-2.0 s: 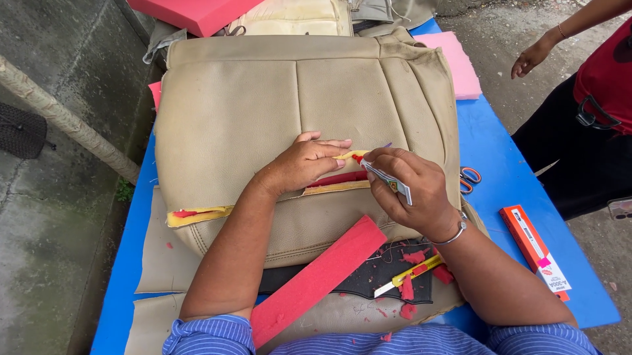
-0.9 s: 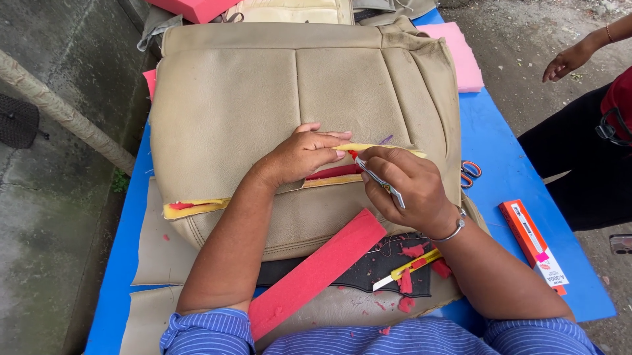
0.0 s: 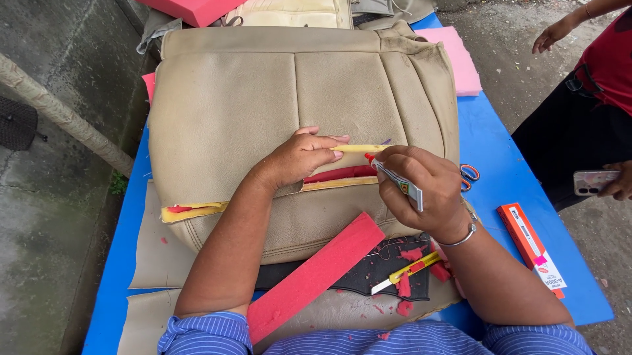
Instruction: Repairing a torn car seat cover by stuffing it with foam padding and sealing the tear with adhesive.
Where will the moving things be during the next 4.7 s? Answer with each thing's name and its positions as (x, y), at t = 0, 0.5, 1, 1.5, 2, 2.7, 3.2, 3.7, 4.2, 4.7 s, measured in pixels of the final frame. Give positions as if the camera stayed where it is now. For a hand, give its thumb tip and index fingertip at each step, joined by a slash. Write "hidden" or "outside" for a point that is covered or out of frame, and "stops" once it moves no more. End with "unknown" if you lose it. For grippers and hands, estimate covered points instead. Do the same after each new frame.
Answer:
glue tube with red nozzle: (398, 181) (414, 178) (379, 179) (345, 188) (355, 185) (379, 189) (371, 189) (383, 183) (403, 181) (413, 179)
left hand: (338, 155)/(347, 150) (336, 153)/(344, 149) (309, 169)/(318, 162) (312, 165)/(316, 164) (313, 160)/(322, 151) (313, 157)/(319, 153) (314, 155)/(322, 152) (313, 155)/(317, 154) (354, 162)/(351, 127) (364, 155)/(372, 148)
right hand: (377, 170)/(380, 171) (392, 163)/(396, 166) (361, 170)/(362, 167) (325, 182)/(325, 177) (338, 177)/(340, 174) (364, 180)/(365, 177) (355, 180)/(355, 178) (367, 174)/(366, 172) (387, 173)/(388, 170) (394, 170)/(396, 167)

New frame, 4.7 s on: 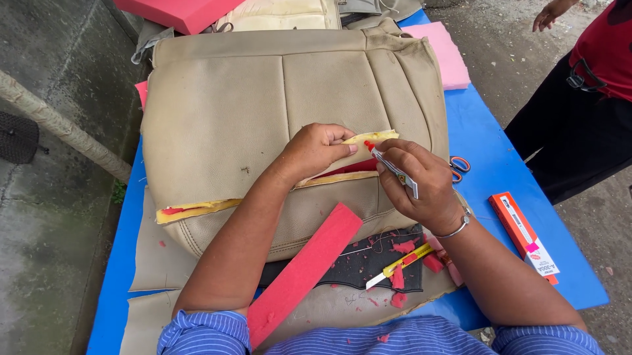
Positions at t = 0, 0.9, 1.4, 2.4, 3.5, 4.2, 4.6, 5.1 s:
glue tube with red nozzle: (395, 170) (426, 168) (409, 164) (398, 155) (443, 141) (395, 162) (384, 176) (381, 177)
left hand: (351, 151)/(359, 143) (350, 153)/(358, 145) (352, 153)/(361, 144) (362, 151)/(366, 143) (356, 155)/(362, 148) (366, 167)/(366, 147) (351, 166)/(354, 156) (350, 166)/(353, 160)
right hand: (377, 162)/(378, 159) (408, 156)/(412, 153) (391, 153)/(395, 154) (378, 148)/(381, 145) (427, 132)/(429, 133) (373, 151)/(377, 151) (361, 167)/(364, 165) (359, 168)/(362, 167)

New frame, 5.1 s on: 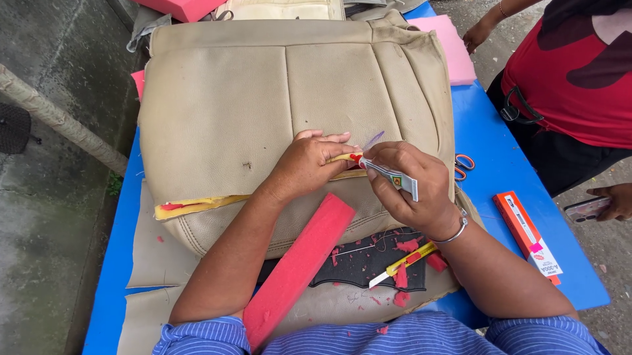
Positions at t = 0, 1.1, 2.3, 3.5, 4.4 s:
glue tube with red nozzle: (391, 177) (392, 168) (389, 157) (406, 153) (388, 174)
left hand: (356, 163)/(358, 157) (336, 173)/(340, 146) (334, 162)/(337, 153) (333, 163)/(337, 153) (337, 171)/(339, 158)
right hand: (368, 167)/(371, 166) (372, 159)/(374, 157) (370, 151)/(373, 149) (390, 146)/(390, 146) (385, 177)/(375, 158)

